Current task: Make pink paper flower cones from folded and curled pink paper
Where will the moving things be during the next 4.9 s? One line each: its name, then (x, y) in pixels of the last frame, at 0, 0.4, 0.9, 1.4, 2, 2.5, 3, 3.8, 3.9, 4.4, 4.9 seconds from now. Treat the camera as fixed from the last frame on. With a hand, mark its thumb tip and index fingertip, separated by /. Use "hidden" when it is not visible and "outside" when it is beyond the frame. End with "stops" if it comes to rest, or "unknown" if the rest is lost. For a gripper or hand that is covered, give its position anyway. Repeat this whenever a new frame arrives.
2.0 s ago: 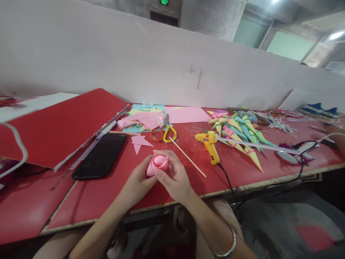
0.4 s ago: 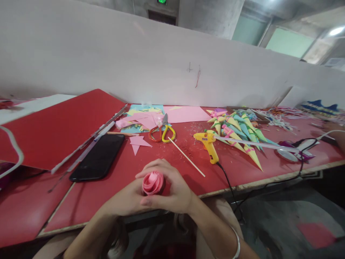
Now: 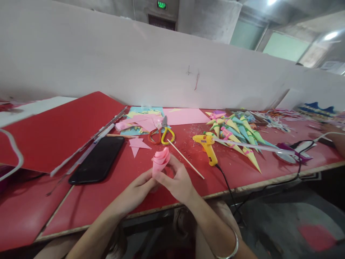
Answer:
pink paper flower cone: (160, 161) (162, 165) (166, 163) (156, 172) (157, 176) (159, 175) (161, 173) (162, 164) (163, 161) (168, 154) (166, 151)
left hand: (164, 175)/(159, 186) (167, 178)/(159, 191) (164, 176)/(170, 166) (165, 182)/(170, 181) (164, 180)/(168, 181) (152, 177)/(153, 184) (153, 174)/(159, 171) (160, 177)/(161, 181) (161, 178)/(160, 186) (163, 177)/(162, 191) (161, 174)/(162, 186)
right hand: (151, 174)/(154, 166) (157, 171)/(152, 162) (155, 168)/(158, 163) (151, 190)/(147, 172) (147, 189)/(146, 171) (146, 193)/(146, 166) (150, 190)/(150, 160) (153, 179)/(152, 165) (155, 173)/(153, 168) (157, 166)/(154, 164) (156, 167)/(152, 168)

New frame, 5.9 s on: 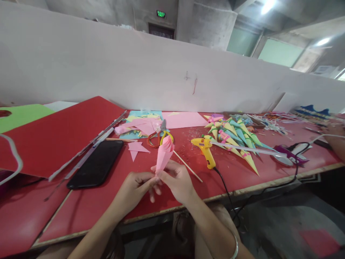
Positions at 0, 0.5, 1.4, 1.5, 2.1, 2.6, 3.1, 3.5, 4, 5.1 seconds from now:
pink paper flower cone: (164, 155) (150, 164) (148, 160) (148, 160) (133, 158) (132, 157) (132, 157) (136, 156) (129, 163) (130, 162)
left hand: (162, 179)/(160, 192) (156, 174)/(155, 170) (157, 174)/(157, 173) (157, 173)/(158, 172) (145, 171)/(145, 171) (149, 169)/(149, 165) (147, 167)/(147, 165) (151, 171)/(149, 169) (138, 164)/(142, 154) (138, 162)/(137, 149)
right hand: (155, 172)/(150, 170) (148, 180)/(151, 180) (148, 182)/(153, 192) (149, 182)/(153, 191) (145, 178)/(139, 198) (144, 178)/(140, 191) (145, 177)/(143, 190) (147, 175)/(142, 189) (142, 182)/(141, 193) (142, 184)/(141, 195)

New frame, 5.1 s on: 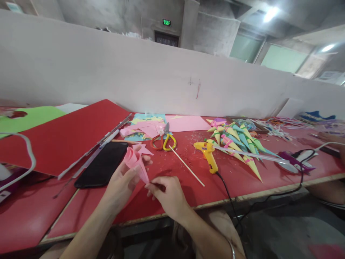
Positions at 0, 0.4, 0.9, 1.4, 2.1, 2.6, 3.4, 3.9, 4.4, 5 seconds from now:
pink paper flower cone: (136, 163) (145, 156) (146, 156) (145, 157) (145, 158) (142, 159) (138, 160) stops
left hand: (143, 164)/(142, 151) (155, 171)/(158, 171) (156, 172)/(159, 176) (155, 175)/(160, 174) (158, 175)/(159, 175) (156, 174)/(156, 172) (146, 175)/(157, 174) (154, 173)/(156, 173) (153, 174)/(157, 175) (151, 170)/(152, 173)
right hand: (146, 185)/(145, 196) (152, 177)/(146, 186) (154, 176)/(146, 187) (150, 181)/(148, 190) (149, 181)/(146, 192) (149, 180)/(142, 190) (149, 186)/(146, 193) (148, 184)/(148, 191) (149, 182)/(147, 188) (146, 184)/(146, 184)

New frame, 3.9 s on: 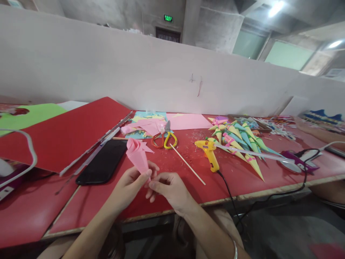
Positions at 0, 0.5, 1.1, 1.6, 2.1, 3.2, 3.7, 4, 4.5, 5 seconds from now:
pink paper flower cone: (139, 158) (139, 159) (140, 159) (141, 160) (138, 168) (147, 194) (125, 177) (125, 178) (128, 175) (134, 170)
left hand: (154, 171)/(156, 171) (153, 172)/(158, 173) (151, 168)/(152, 171) (152, 169)/(155, 166) (156, 174)/(147, 146) (162, 188)/(159, 165) (137, 169)/(129, 151) (133, 163)/(126, 150) (131, 161)/(126, 150) (144, 162)/(137, 147)
right hand: (148, 182)/(148, 189) (149, 180)/(147, 186) (146, 182)/(146, 182) (148, 180)/(148, 180) (147, 186)/(148, 184) (149, 187)/(148, 193) (143, 190)/(142, 201) (142, 190)/(146, 198) (145, 190)/(151, 192) (145, 194)/(151, 196)

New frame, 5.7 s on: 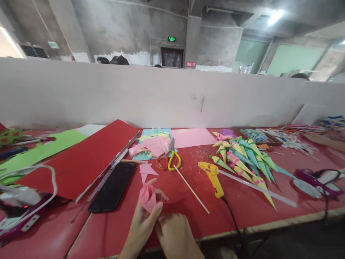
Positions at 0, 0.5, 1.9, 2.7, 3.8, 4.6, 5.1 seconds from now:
pink paper flower cone: (148, 198) (154, 186) (158, 188) (163, 191) (140, 207) stops
left hand: (164, 200)/(159, 184) (163, 198)/(163, 195) (164, 204)/(166, 208) (164, 206)/(167, 206) (147, 203)/(146, 173) (146, 203)/(145, 180) (147, 201)/(142, 176)
right hand: (161, 221)/(157, 222) (158, 213)/(157, 225) (159, 216)/(158, 232) (159, 214)/(162, 234) (150, 231)/(151, 234) (150, 226)/(150, 232) (151, 225)/(153, 235)

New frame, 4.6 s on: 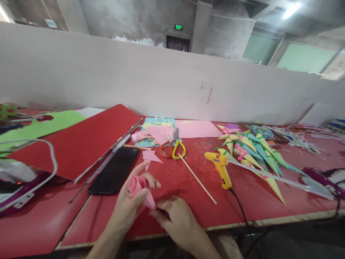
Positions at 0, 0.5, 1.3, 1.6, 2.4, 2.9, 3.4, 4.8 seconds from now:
pink paper flower cone: (141, 191) (142, 190) (143, 183) (146, 182) (164, 181) (173, 174) (174, 177) (169, 172)
left hand: (151, 186)/(149, 164) (152, 184)/(146, 159) (150, 179)/(140, 155) (152, 177)/(144, 156) (175, 184)/(175, 174) (160, 170)/(160, 163) (170, 180)/(165, 168) (154, 158)/(150, 153)
right hand: (152, 212)/(151, 218) (153, 211)/(155, 221) (155, 208)/(162, 222) (156, 207)/(161, 218) (162, 199)/(158, 187) (171, 186)/(172, 173) (176, 187)/(170, 180) (172, 191)/(165, 189)

